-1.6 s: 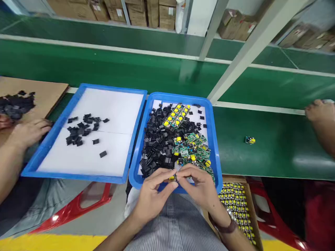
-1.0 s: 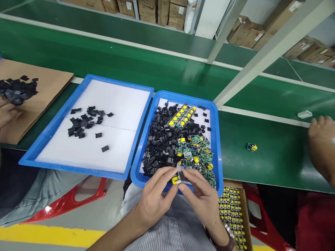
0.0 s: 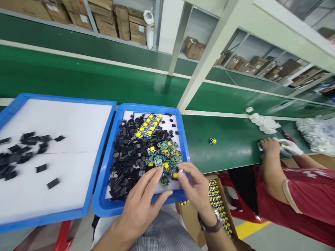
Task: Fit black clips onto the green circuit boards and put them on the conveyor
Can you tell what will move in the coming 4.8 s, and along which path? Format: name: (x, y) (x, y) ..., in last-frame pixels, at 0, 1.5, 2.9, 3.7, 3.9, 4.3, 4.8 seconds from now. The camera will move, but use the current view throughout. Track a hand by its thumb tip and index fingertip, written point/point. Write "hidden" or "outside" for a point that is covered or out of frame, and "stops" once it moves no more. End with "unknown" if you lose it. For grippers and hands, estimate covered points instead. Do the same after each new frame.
green circuit board with yellow transformer: (176, 174) (212, 144) stops
green circuit board with yellow transformer: hidden (121, 189) (144, 186) (145, 189) (145, 188) (148, 195) (147, 191)
black plastic clip: hidden hidden (155, 186) (150, 191) (147, 190) (151, 192) (152, 186)
left hand: (164, 189)/(163, 173) (126, 192)/(127, 183) (147, 196)/(146, 176) (150, 198)/(148, 182) (149, 195)/(147, 184) (148, 200)/(152, 188) (146, 196)/(149, 179)
right hand: (181, 172)/(178, 168) (148, 182)/(145, 181) (159, 188)/(155, 182) (154, 195)/(148, 194) (152, 195)/(146, 199) (153, 193)/(151, 192) (155, 197)/(154, 185)

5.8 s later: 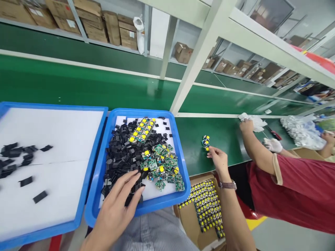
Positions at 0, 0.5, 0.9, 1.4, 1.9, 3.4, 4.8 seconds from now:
green circuit board with yellow transformer: hidden hidden hidden (139, 176) (144, 177) (136, 185) (143, 193)
black plastic clip: hidden hidden hidden (145, 160) (150, 175) (158, 186) (148, 191)
left hand: (141, 189)/(142, 175) (148, 179)/(152, 171) (130, 186)/(135, 176) (133, 181)/(143, 169) (143, 177)/(146, 167) (135, 182)/(142, 173) (148, 201)/(148, 182)
right hand: (210, 143)/(207, 148) (158, 166)/(153, 163) (138, 163)/(138, 167) (147, 160)/(146, 161) (154, 178)/(151, 177) (160, 186)/(158, 184) (152, 193)/(147, 191)

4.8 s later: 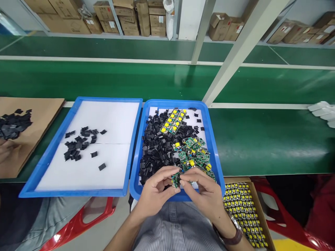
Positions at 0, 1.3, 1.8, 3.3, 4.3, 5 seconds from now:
green circuit board with yellow transformer: (176, 180) (173, 184) (176, 184) (238, 145) (253, 140) (253, 140)
green circuit board with yellow transformer: hidden hidden hidden hidden (153, 159) (165, 171)
black plastic clip: (180, 179) (174, 181) (177, 182) (240, 143) hidden hidden
left hand: (180, 189)/(180, 171) (174, 188)/(174, 178) (177, 189)/(177, 178) (177, 159)/(181, 147) (147, 160)/(151, 157) (161, 170)/(164, 166)
right hand: (183, 182)/(180, 180) (176, 192)/(174, 184) (177, 191)/(180, 187) (242, 147)/(238, 145) (173, 181)/(173, 178) (179, 166)/(176, 168)

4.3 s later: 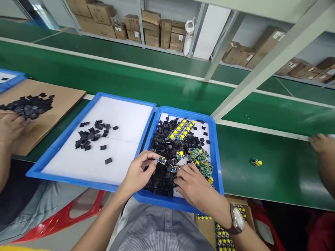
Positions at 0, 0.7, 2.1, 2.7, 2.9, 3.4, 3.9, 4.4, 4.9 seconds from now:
green circuit board with yellow transformer: (161, 160) (171, 174) (181, 178) (180, 180) (180, 180) (181, 180) (183, 182) (181, 188) (181, 186)
black plastic clip: hidden (181, 172) (187, 178) (185, 180) (185, 179) (186, 179) (186, 180) stops
left hand: (156, 160)/(159, 158) (168, 173)/(170, 170) (181, 184)/(184, 173) (177, 185)/(183, 177) (177, 186)/(184, 177) (179, 186)/(187, 178) (180, 187)/(189, 178) (180, 191)/(191, 183) (180, 190)/(185, 178)
right hand: (175, 186)/(175, 184) (184, 172)/(182, 174) (190, 182)/(186, 178) (188, 182)/(186, 182) (187, 182)/(186, 183) (188, 182)/(188, 182) (189, 185)/(188, 183) (188, 185)/(185, 187) (186, 193)/(188, 183)

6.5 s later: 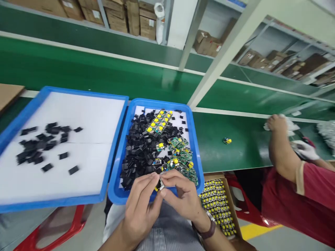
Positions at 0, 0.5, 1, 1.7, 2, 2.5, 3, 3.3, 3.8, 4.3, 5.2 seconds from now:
green circuit board with yellow transformer: (159, 185) (227, 147) (224, 141) stops
green circuit board with yellow transformer: (157, 162) (157, 162) (157, 162) (140, 168) (137, 167) (148, 167) (158, 171) (162, 174) (163, 176) (164, 179) (161, 182)
black plastic clip: hidden hidden hidden hidden hidden (157, 173) (169, 170) (168, 172) (167, 176) (167, 178) (166, 182)
right hand: (162, 191)/(159, 185) (230, 138)/(227, 143) (189, 161)/(186, 157) (161, 170)/(159, 172) (159, 172)/(158, 171) (161, 172)/(158, 174) (174, 171)/(173, 168) (173, 173)/(170, 172) (172, 181)/(168, 181) (173, 183)/(169, 184) (169, 183)/(167, 180)

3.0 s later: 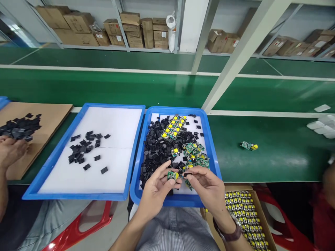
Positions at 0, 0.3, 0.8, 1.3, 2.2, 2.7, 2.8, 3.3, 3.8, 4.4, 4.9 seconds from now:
green circuit board with yellow transformer: (173, 176) (177, 179) (178, 182) (179, 184) (176, 187) (176, 187) (178, 189) (183, 198) (181, 193) (175, 190) (175, 190)
black plastic clip: (184, 176) (183, 177) (182, 182) (182, 184) (181, 187) (180, 185) (182, 186) (184, 188) (186, 190) (180, 186) (178, 185)
left hand: (175, 179)/(172, 162) (179, 186)/(177, 168) (179, 191)/(179, 173) (179, 192)/(183, 175) (180, 192)/(182, 177) (180, 193)/(182, 181) (181, 196)/(184, 179) (180, 199)/(190, 193) (183, 196)/(187, 184) (177, 193)/(179, 180) (177, 192)/(180, 180)
right hand: (189, 177)/(188, 174) (188, 179)/(185, 178) (187, 187)/(183, 186) (188, 189)/(184, 189) (184, 189)/(182, 185) (181, 188)/(181, 187) (183, 187)/(183, 185) (186, 196)/(187, 193) (190, 193)/(187, 184) (182, 198)/(181, 187) (181, 196)/(179, 188)

